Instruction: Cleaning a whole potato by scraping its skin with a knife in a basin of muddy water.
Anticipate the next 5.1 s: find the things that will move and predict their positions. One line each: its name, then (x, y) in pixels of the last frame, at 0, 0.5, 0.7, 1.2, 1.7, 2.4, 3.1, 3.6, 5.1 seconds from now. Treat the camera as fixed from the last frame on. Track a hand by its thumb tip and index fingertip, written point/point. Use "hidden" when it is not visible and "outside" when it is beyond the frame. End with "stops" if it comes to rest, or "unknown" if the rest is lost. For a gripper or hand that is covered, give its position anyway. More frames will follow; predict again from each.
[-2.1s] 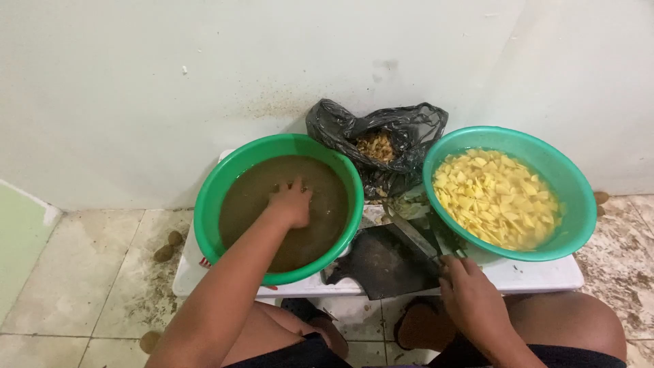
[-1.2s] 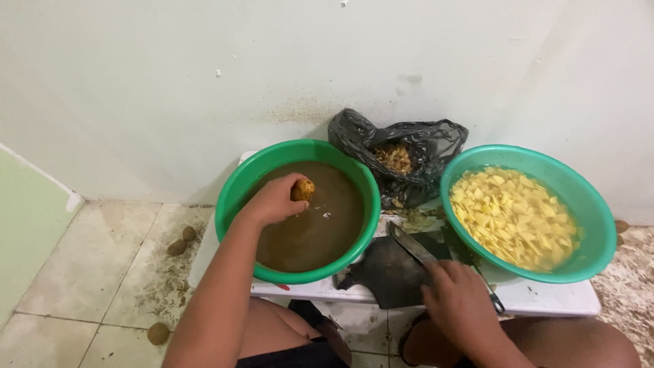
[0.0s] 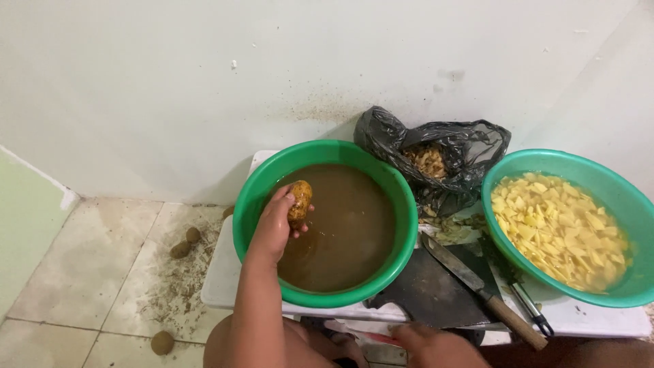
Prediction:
whole yellow-brown potato: (298, 201) (308, 204) (309, 215) (315, 222) (308, 205) (310, 203) (306, 205) (299, 205) (308, 212)
red and clear toothbrush: (370, 335) (384, 230) (349, 205) (344, 207) (337, 210) (331, 218) (346, 206) (335, 221) (344, 207)
left hand: (288, 197)/(301, 185) (314, 227)/(308, 180) (313, 231)/(308, 198) (312, 220)/(313, 208) (317, 220)/(302, 199) (315, 222)/(301, 200) (302, 215)/(302, 190) (296, 211)/(301, 183) (311, 236)/(312, 198)
right hand: (404, 360)/(390, 329) (405, 250)/(400, 243) (362, 217)/(371, 218) (358, 216)/(367, 223) (353, 224)/(360, 223) (348, 230)/(358, 229) (363, 219)/(368, 222) (351, 228)/(362, 228) (355, 219)/(367, 223)

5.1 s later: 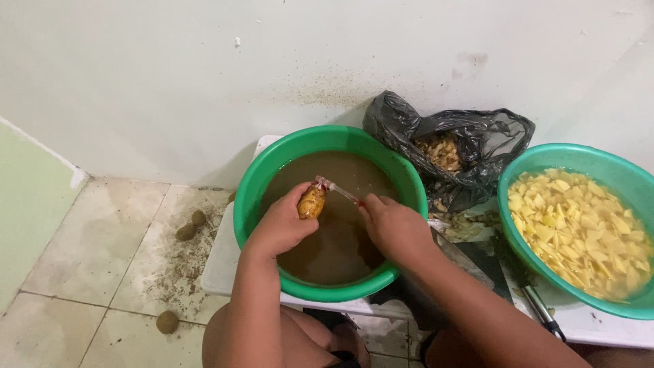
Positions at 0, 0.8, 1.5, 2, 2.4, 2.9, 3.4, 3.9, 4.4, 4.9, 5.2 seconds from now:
whole yellow-brown potato: (311, 202) (313, 226) (314, 199) (314, 196) (310, 213) (321, 205) (313, 200) (314, 202) (316, 200) stops
red and clear toothbrush: (349, 197) (359, 217) (349, 196) (352, 193) (355, 201) (353, 195) (349, 198) (349, 198) (341, 214) stops
left hand: (313, 228)/(315, 188) (310, 243)/(310, 212) (319, 210)/(313, 191) (315, 210)/(311, 191) (307, 222)/(305, 205) (310, 211)/(319, 188) (323, 209)/(315, 189) (326, 210)/(315, 189) (324, 213)/(315, 191) stops
right hand: (360, 211)/(372, 216) (372, 222)/(377, 226) (361, 214)/(371, 214) (364, 209)/(373, 211) (371, 215)/(377, 217) (365, 208)/(376, 211) (359, 213)/(369, 213) (359, 213)/(368, 213) (353, 221)/(362, 223) stops

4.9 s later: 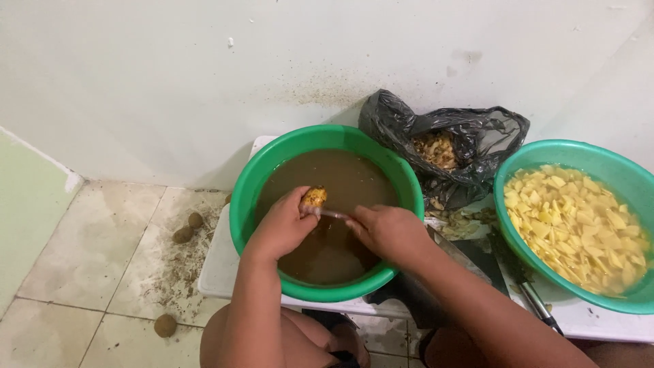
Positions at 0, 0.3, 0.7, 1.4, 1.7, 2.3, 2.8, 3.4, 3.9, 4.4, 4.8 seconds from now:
whole yellow-brown potato: (314, 198) (311, 198) (311, 199) (312, 202) (308, 198) (308, 200) (306, 199) (311, 217) (312, 207) stops
red and clear toothbrush: (337, 215) (335, 215) (337, 212) (353, 196) (347, 196) (345, 197) (341, 210) (349, 207) (345, 200) (338, 212) (346, 198)
left hand: (318, 216)/(310, 191) (318, 216)/(308, 191) (318, 217)/(307, 191) (308, 211)/(310, 196) (310, 220)/(309, 194) (309, 219)/(309, 196) (308, 217)/(309, 199) (311, 227)/(303, 206) (319, 217)/(308, 198) stops
right hand: (351, 223)/(363, 222) (350, 221)/(359, 218) (348, 222)/(360, 221) (371, 213)/(374, 211) (357, 213)/(371, 213) (359, 211)/(371, 214) (356, 224)/(368, 221) (369, 220)/(374, 222) (355, 213)/(367, 215) (351, 223)/(363, 222) (358, 213)/(369, 216)

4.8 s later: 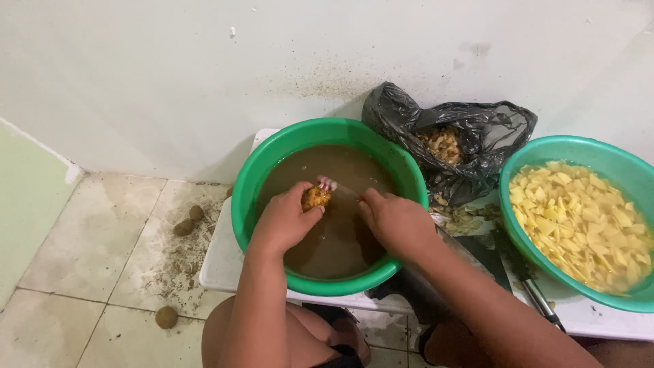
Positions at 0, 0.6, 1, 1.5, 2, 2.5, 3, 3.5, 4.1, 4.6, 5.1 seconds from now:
red and clear toothbrush: (349, 192) (348, 196) (349, 194) (350, 201) (347, 194) (346, 195) (342, 207) (352, 193) (346, 205) stops
left hand: (322, 209)/(312, 189) (322, 210)/(312, 191) (321, 211)/(309, 190) (319, 219)/(309, 199) (314, 207)/(315, 190) (335, 220)/(322, 202) (323, 212)/(315, 191) stops

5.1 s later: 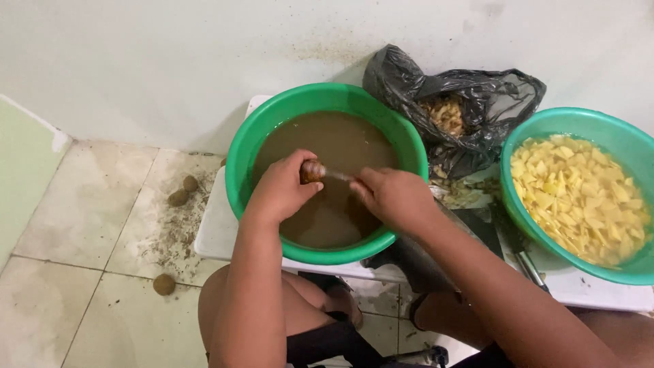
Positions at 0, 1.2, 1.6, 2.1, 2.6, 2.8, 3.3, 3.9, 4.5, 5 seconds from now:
whole yellow-brown potato: (311, 171) (312, 169) (307, 184) (309, 164) (316, 162) (316, 163) (316, 165) (314, 170) (310, 182) (311, 156)
red and clear toothbrush: (341, 177) (345, 169) (353, 174) (345, 163) (336, 179) (343, 170) (349, 160) (343, 170) (349, 158) (338, 174)
left hand: (319, 186)/(314, 160) (320, 184)/(316, 158) (310, 197)/(310, 178) (315, 180)/(301, 156) (318, 181)/(305, 158) (320, 183)/(304, 158) (319, 182)/(304, 159) (320, 188)/(306, 165) (312, 200)/(302, 179) (322, 177)/(299, 156)
right hand: (353, 186)/(364, 186) (358, 180)/(368, 185) (377, 190)/(382, 192) (359, 179)/(364, 172) (353, 191)/(361, 188) (355, 184)/(366, 183) (360, 177)/(370, 177) (357, 184)/(368, 186) (361, 173)/(376, 180) (354, 186)/(351, 176)

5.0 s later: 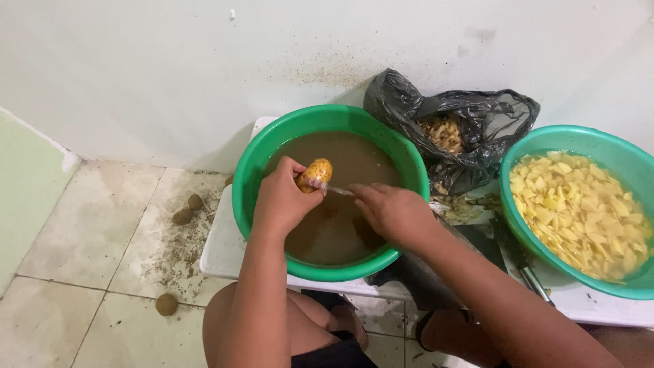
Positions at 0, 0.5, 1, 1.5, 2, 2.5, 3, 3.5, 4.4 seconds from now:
whole yellow-brown potato: (315, 175) (316, 182) (319, 179) (312, 174) (304, 190) (307, 174) (312, 171) (320, 177) (312, 176)
red and clear toothbrush: (341, 191) (349, 181) (339, 197) (358, 172) (358, 172) (358, 172) (358, 170) (361, 172) (354, 176)
left hand: (326, 194)/(303, 175) (327, 199)/(306, 176) (326, 198)/(310, 174) (318, 183)/(308, 157) (286, 158)/(304, 165) (317, 191)/(308, 158) (321, 190)/(301, 144) (331, 198)/(313, 151) (324, 191)/(314, 159)
right hand: (357, 203)/(354, 193) (363, 196)/(362, 187) (352, 206)/(360, 204) (369, 188)/(372, 180) (370, 186)/(373, 183) (369, 184)/(376, 188) (370, 184)/(374, 182) (370, 188)/(375, 179) (368, 191)/(371, 185)

